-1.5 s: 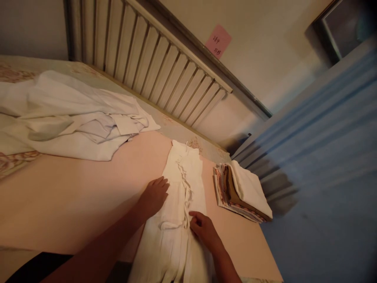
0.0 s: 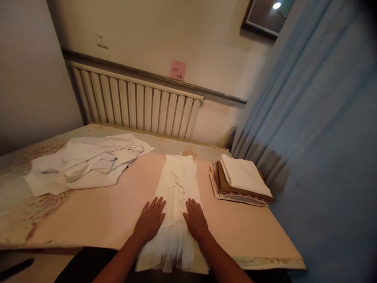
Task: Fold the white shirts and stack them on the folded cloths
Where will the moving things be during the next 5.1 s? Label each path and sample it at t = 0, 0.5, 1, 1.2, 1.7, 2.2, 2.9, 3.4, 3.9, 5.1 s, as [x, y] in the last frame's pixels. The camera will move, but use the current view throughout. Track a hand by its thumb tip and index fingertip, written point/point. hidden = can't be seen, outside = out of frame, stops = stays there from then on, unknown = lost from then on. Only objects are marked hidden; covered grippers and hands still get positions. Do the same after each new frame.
left hand: [163, 214]/[166, 202] [151, 245]/[159, 227] [130, 247]/[153, 229] [129, 253]/[150, 230] [164, 267]/[170, 251] [175, 266]/[175, 270] [171, 259]/[173, 262] [167, 257]/[169, 261] [167, 258]/[170, 263] [175, 268]/[179, 266]
right hand: [185, 213]/[185, 203] [201, 258]/[196, 240] [219, 255]/[208, 234] stops

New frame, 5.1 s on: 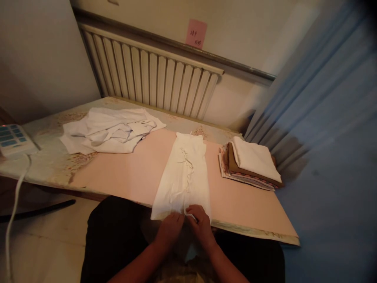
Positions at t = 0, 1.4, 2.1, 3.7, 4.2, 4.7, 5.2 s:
white shirt with ties: [185, 178] [185, 182] [184, 182] [189, 170] stops
left hand: [180, 222]/[183, 221] [147, 204]/[162, 192] [152, 196]/[163, 188] [169, 178]/[167, 183] [162, 184]/[162, 186] [193, 184]/[195, 174] [193, 187]/[194, 177]
right hand: [189, 215]/[187, 216] [217, 219]/[211, 202] [210, 204]/[205, 194] unknown

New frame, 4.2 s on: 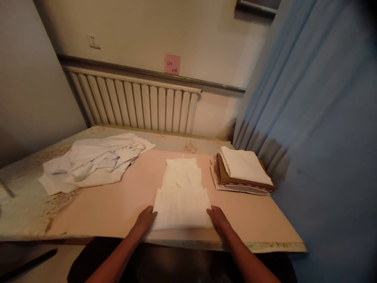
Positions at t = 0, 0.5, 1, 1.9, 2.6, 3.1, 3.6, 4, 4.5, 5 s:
white shirt with ties: [182, 197] [182, 194] [182, 194] [181, 195] [181, 195] [181, 195] [182, 193] [181, 214] [182, 194] [182, 198]
left hand: [155, 212]/[155, 214] [187, 205]/[189, 193] [189, 209]/[188, 197] [187, 209]/[189, 197] [172, 219]/[174, 203] [162, 227]/[167, 213] [157, 221]/[162, 213] [144, 241]/[152, 230] [163, 177]/[162, 183] [159, 191]/[157, 191]
right hand: [207, 211]/[208, 215] [208, 210]/[209, 215] [209, 210]/[211, 216] [193, 206]/[190, 197] [194, 213]/[193, 201] [205, 228]/[197, 214] [208, 216]/[203, 213] [220, 238]/[213, 232] [203, 182]/[204, 186] [204, 193]/[204, 198]

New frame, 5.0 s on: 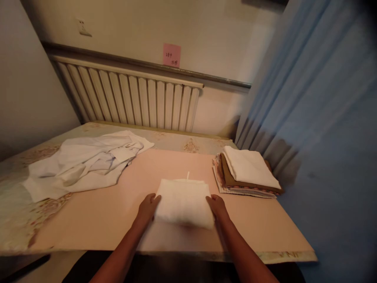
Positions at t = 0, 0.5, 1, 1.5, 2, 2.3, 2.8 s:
left hand: [159, 196]/[157, 195] [155, 210]/[152, 201] [186, 208]/[187, 196] [186, 209]/[186, 198] [184, 208]/[186, 198] [181, 210]/[181, 199] [170, 212]/[168, 199]
right hand: [208, 197]/[208, 202] [208, 200]/[208, 201] [207, 201]/[207, 202] [209, 200]/[209, 194] [188, 206]/[185, 198] [190, 207]/[189, 198] [193, 210]/[192, 200]

